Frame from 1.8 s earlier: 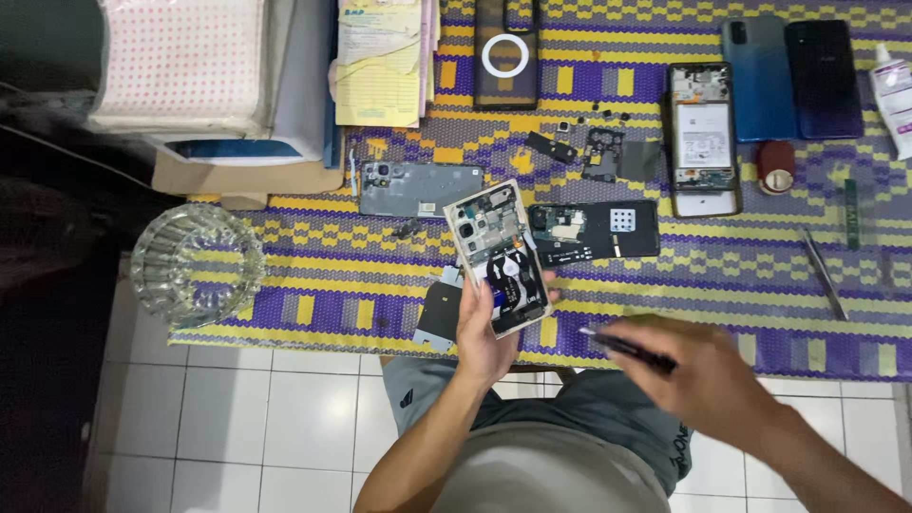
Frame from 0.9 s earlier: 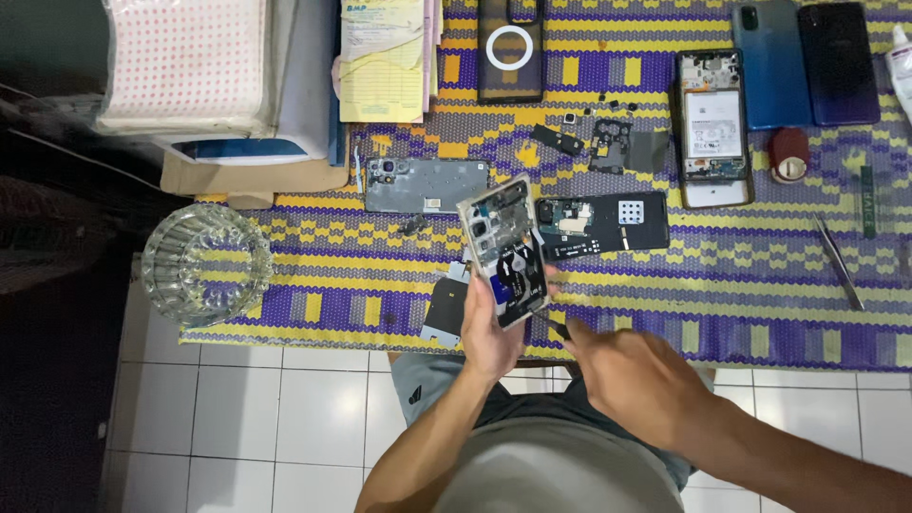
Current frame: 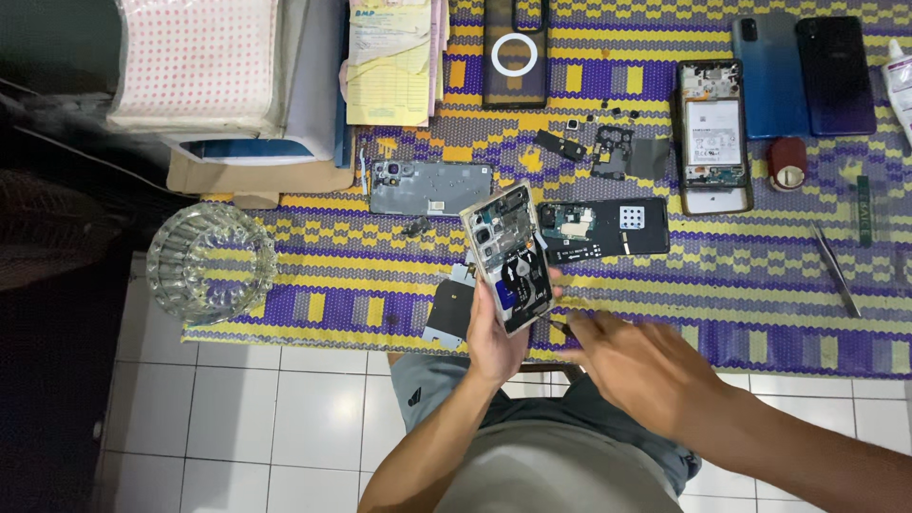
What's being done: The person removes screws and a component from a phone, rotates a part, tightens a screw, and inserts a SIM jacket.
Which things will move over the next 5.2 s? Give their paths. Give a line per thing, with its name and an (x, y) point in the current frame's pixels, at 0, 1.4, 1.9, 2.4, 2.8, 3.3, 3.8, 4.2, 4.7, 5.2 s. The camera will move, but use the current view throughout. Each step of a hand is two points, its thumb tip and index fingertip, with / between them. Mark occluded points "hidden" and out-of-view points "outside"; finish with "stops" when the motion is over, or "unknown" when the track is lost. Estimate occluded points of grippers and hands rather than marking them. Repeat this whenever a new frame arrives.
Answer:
black precision screwdriver: (567, 329) hidden (572, 335) (580, 337) (690, 314) (663, 332) (632, 354) (563, 366) (568, 366) (570, 364)
right hand: (566, 361)/(582, 334) (595, 346)/(564, 342) (560, 331)/(538, 296) (571, 336)/(542, 305) (662, 317)/(646, 289) (646, 333)/(626, 298) (616, 368)/(597, 331) (562, 371)/(545, 345) (557, 367)/(541, 339) (558, 367)/(542, 337)

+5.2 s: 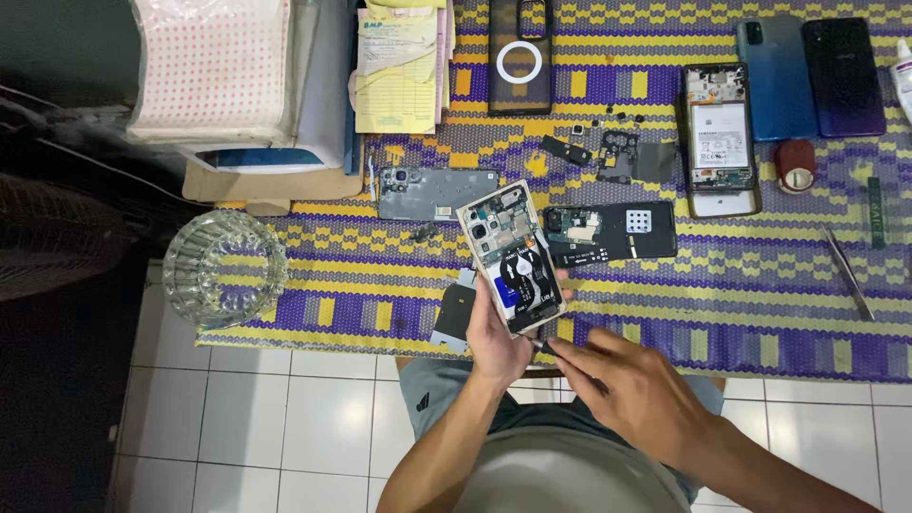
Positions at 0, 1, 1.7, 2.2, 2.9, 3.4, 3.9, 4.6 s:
opened phone with cream frame: (513, 258) (532, 261) (547, 237) (549, 236) (544, 235) (546, 236) (553, 237) (555, 237)
black precision screwdriver: (576, 366) (576, 362) (582, 339) (581, 335) (587, 336) (595, 340) (606, 345) (600, 338)
small black speaker module: (534, 316) (545, 313) (563, 300) (566, 299) (561, 297) (561, 299) (566, 298) hidden
left hand: (480, 276)/(538, 254) (507, 295)/(539, 255) (522, 274)/(553, 237) (526, 274)/(552, 230) (523, 276)/(542, 232) (519, 278)/(547, 232) (531, 285)/(537, 231) (525, 283)/(536, 231)
right hand: (564, 369)/(547, 339) (600, 386)/(555, 349) (577, 380)/(578, 318) (587, 368)/(583, 323) (589, 356)/(608, 319) (604, 355)/(568, 324) (592, 346)/(553, 312) (588, 342)/(552, 315)

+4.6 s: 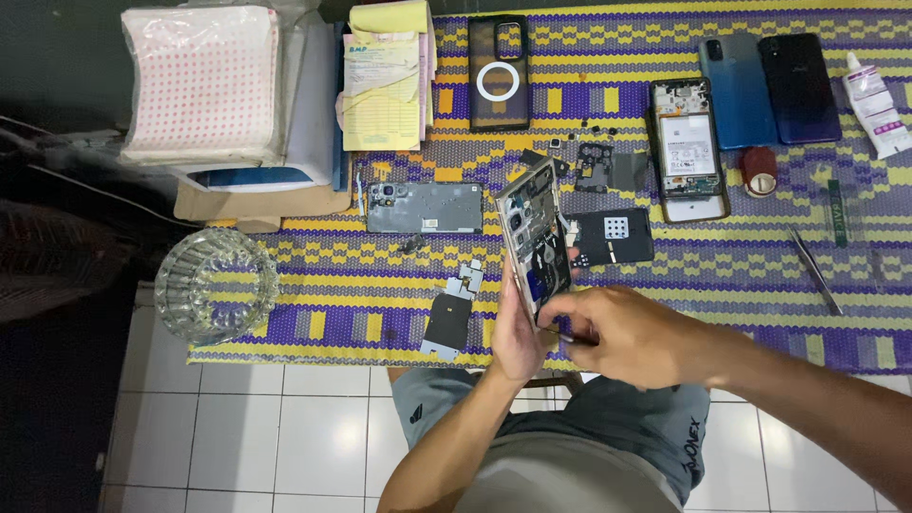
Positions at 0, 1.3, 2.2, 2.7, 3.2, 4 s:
opened phone with cream frame: (536, 245) (483, 247) (502, 254) (499, 253) (502, 254) (489, 251)
black precision screwdriver: (579, 339) (666, 336) (752, 276) stops
left hand: (509, 290)/(518, 240) (453, 271)/(489, 232) (456, 272)/(515, 235) (455, 273)/(509, 248) (455, 274)/(498, 241) (456, 272)/(482, 237)
right hand: (570, 344)/(535, 320) (647, 331)/(629, 301) (592, 329)/(583, 316) (510, 332)/(501, 314) (508, 329)/(506, 321) (532, 296)/(522, 279)

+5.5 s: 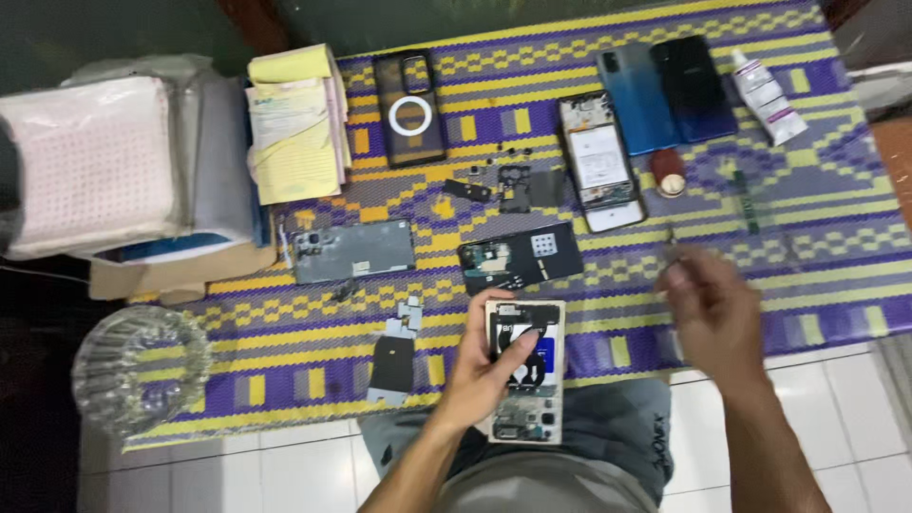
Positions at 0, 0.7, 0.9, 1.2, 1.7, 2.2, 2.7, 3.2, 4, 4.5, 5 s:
opened phone with cream frame: (524, 372) (506, 367) (504, 367) (507, 374) (505, 376) (493, 358) (455, 384) (413, 427) (387, 400) (444, 348) (460, 364)
metal tweezers: (673, 245) (529, 325) (524, 325) (521, 325) (521, 323) hidden hidden hidden hidden (711, 287) (711, 287)
small black speaker module: (527, 313) (497, 311) (494, 311) (494, 314) (445, 413) (400, 366) stops
light blue pry tool: (286, 245) (286, 245) (286, 245) (286, 245) (286, 245) (286, 245) (286, 245) (286, 245) (295, 247) (476, 310) (508, 305)
left hand: (532, 336)/(513, 301) (507, 328)/(486, 299) (506, 326)/(484, 301) (507, 328)/(483, 305) (497, 316)/(481, 301) (484, 300)/(469, 280) (442, 325)/(426, 297) (403, 376)/(386, 354) (372, 370)/(349, 333) (451, 327)/(395, 289) (478, 335)/(423, 286)
right hand: (673, 274)/(664, 256) (542, 333)/(538, 314) (538, 333)/(535, 314) (537, 335)/(533, 319) (533, 327)/(528, 315) (608, 265)/(603, 262) (593, 261)/(590, 256) (293, 245)/(294, 223) (294, 225)/(291, 201) (496, 338)/(506, 341) (503, 318)/(504, 297)

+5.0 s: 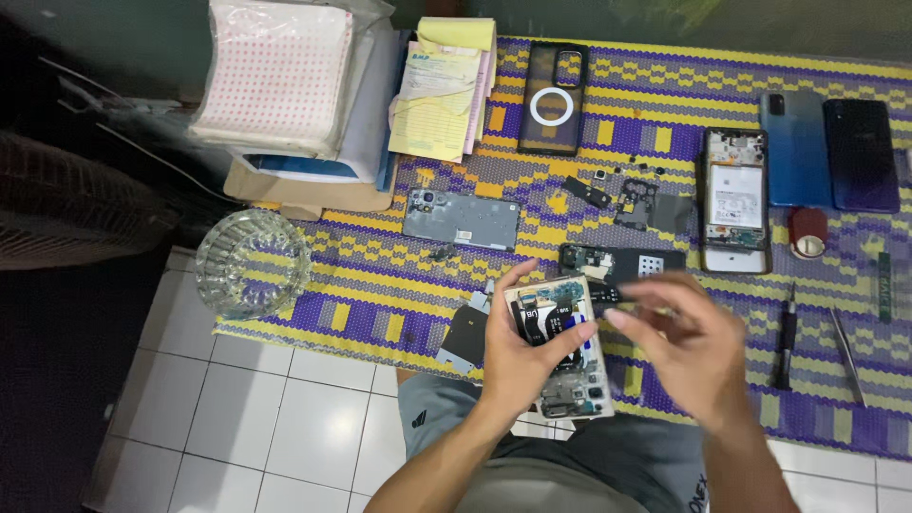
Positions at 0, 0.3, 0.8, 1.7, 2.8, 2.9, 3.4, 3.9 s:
opened phone with cream frame: (560, 348) (559, 357) (568, 359) (575, 365) (572, 364) stops
left hand: (590, 325)/(541, 265) (605, 344)/(554, 269) (611, 349)/(567, 274) (611, 358)/(579, 277) (608, 360)/(579, 279) (607, 359)/(578, 277) (603, 351)/(575, 276) (607, 346)/(574, 271)
right hand: (613, 317)/(620, 298) (597, 325)/(595, 304) (607, 326)/(614, 307) (609, 334)/(612, 303) (606, 341)/(606, 305) (606, 340)/(606, 304) (605, 333)/(603, 298) (600, 328)/(597, 291)

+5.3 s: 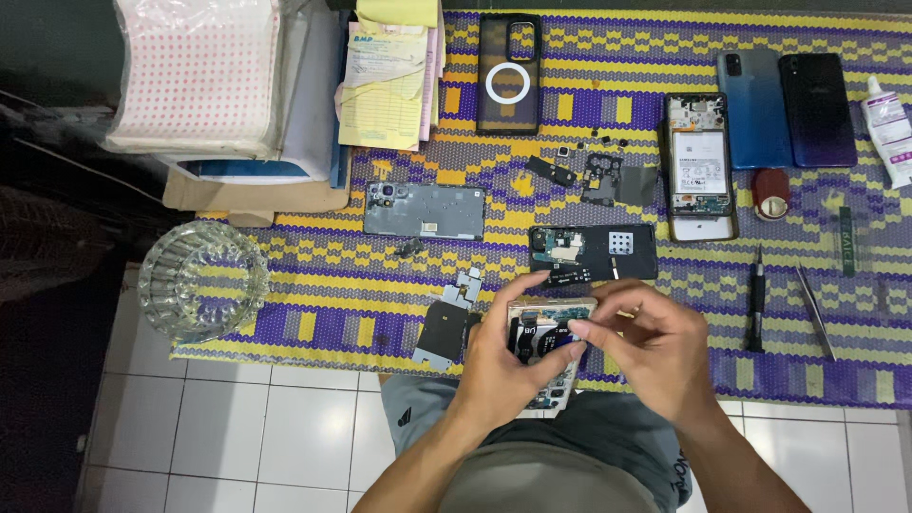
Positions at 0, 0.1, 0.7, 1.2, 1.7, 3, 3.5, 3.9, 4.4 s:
opened phone with cream frame: (544, 355) (546, 356) (548, 360) (509, 302) (589, 316) (590, 327) (579, 316) (526, 297) (317, 295)
left hand: (579, 344)/(548, 275) (579, 346)/(548, 276) (581, 346)/(551, 273) (501, 278)/(448, 252) (522, 329)/(539, 298) (564, 349)/(568, 313) (561, 338)/(559, 299) (451, 325)/(482, 278) (297, 290)/(279, 263)
right hand: (578, 329)/(596, 321) (577, 328)/(606, 312) (578, 323)/(578, 296) (589, 318)/(566, 286) (644, 263)/(632, 233) (566, 317)/(573, 293) (588, 300)/(591, 255) (595, 323)/(586, 309) (626, 266)/(624, 255)

